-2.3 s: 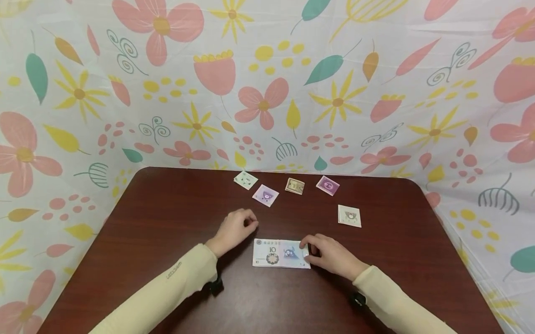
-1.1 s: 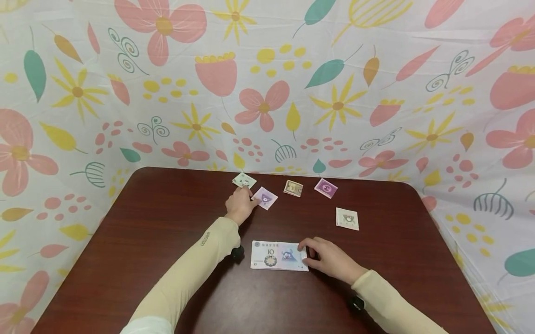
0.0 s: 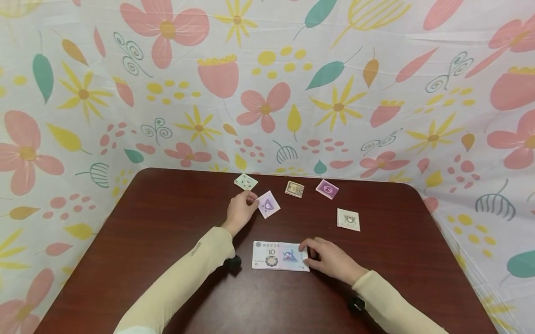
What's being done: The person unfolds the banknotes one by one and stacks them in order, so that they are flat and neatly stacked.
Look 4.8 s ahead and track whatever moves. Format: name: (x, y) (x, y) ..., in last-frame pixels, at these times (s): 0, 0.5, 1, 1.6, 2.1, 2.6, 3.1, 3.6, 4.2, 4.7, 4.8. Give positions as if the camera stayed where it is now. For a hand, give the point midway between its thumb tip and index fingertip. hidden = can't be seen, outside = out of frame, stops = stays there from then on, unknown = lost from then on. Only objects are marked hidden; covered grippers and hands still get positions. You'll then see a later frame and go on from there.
light purple 5 banknote: (267, 204) (268, 211) (277, 236) (283, 255) (283, 254) (281, 244) (283, 236) (288, 232) (281, 239) (280, 253) (280, 255)
left hand: (267, 199) (268, 207) (279, 226) (287, 241) (286, 240) (278, 230) (275, 228) (271, 232) (267, 236) (267, 248) (267, 250)
right hand: (311, 256) (309, 255) (301, 240) (294, 243) (295, 242) (301, 240) (312, 232) (319, 227) (315, 236) (310, 252) (310, 253)

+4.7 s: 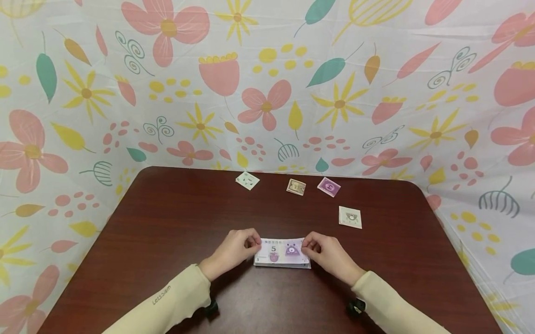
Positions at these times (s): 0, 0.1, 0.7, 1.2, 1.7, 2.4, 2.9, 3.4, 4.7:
left hand: (268, 246) (269, 247) (269, 248) (269, 250) (265, 243) (247, 190) (247, 181) stops

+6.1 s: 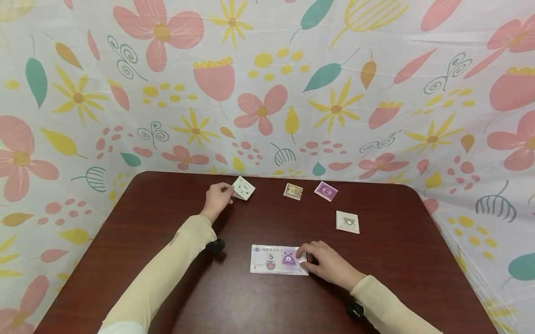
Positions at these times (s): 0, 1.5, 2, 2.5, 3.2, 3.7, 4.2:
pale green 2 banknote: (243, 188) (282, 223) (281, 225) (285, 224) (282, 226) (282, 233) (284, 243)
left hand: (243, 188) (277, 217) (280, 223) (282, 226) (279, 224) (279, 227) (282, 233)
right hand: (308, 262) (302, 232) (304, 234) (306, 231) (303, 234) (311, 231) (307, 229)

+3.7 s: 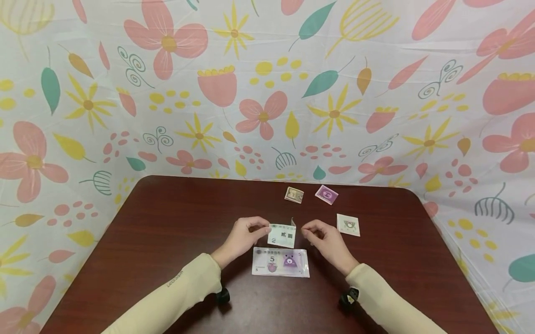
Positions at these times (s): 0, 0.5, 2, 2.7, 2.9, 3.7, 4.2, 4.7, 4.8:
pale green 2 banknote: (283, 235) (285, 244) (279, 260) stops
left hand: (279, 229) (283, 235) (265, 251) (266, 257) stops
right hand: (311, 232) (308, 231) (309, 255) (310, 258) (310, 258) (313, 255) (344, 229) (362, 217) (364, 217)

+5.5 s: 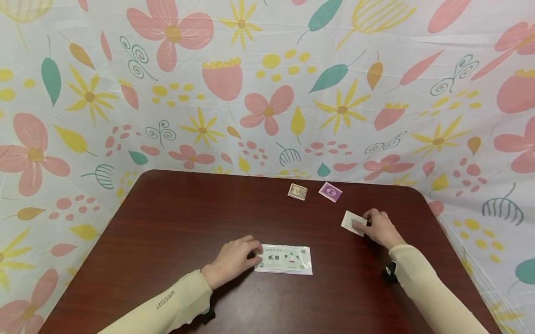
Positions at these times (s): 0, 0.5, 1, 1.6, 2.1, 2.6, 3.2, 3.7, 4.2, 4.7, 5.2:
cream 1 banknote: (354, 223) (351, 225) (339, 226) (318, 233) (297, 243) (293, 249) (288, 238) (286, 237) (287, 236) (292, 249) (289, 244)
left hand: (270, 257) (270, 257) (270, 258) (276, 253) (293, 247) (292, 245) (287, 234) (286, 230) (286, 232) (292, 241) (284, 235)
right hand: (369, 222) (368, 222) (359, 222) (337, 228) (316, 235) (310, 242) (309, 240) (306, 235) (306, 235) (304, 235) (311, 236)

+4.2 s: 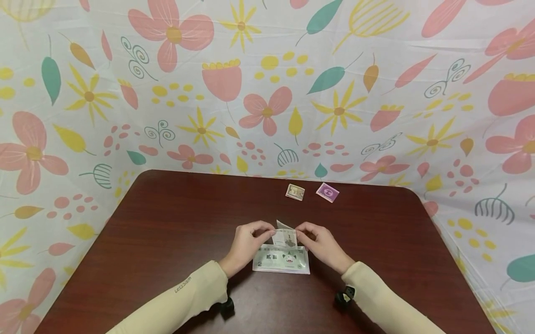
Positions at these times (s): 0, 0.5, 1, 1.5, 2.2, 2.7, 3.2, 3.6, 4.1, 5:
cream 1 banknote: (285, 235) (290, 248) (287, 242) (286, 238) (285, 239) (282, 252) (281, 257) stops
left hand: (284, 231) (290, 241) (282, 234) (273, 232) (270, 237) (271, 249) (270, 254) stops
right hand: (304, 235) (302, 234) (308, 236) (315, 234) (318, 238) (311, 251) (309, 257) (309, 258) (308, 258) (327, 229)

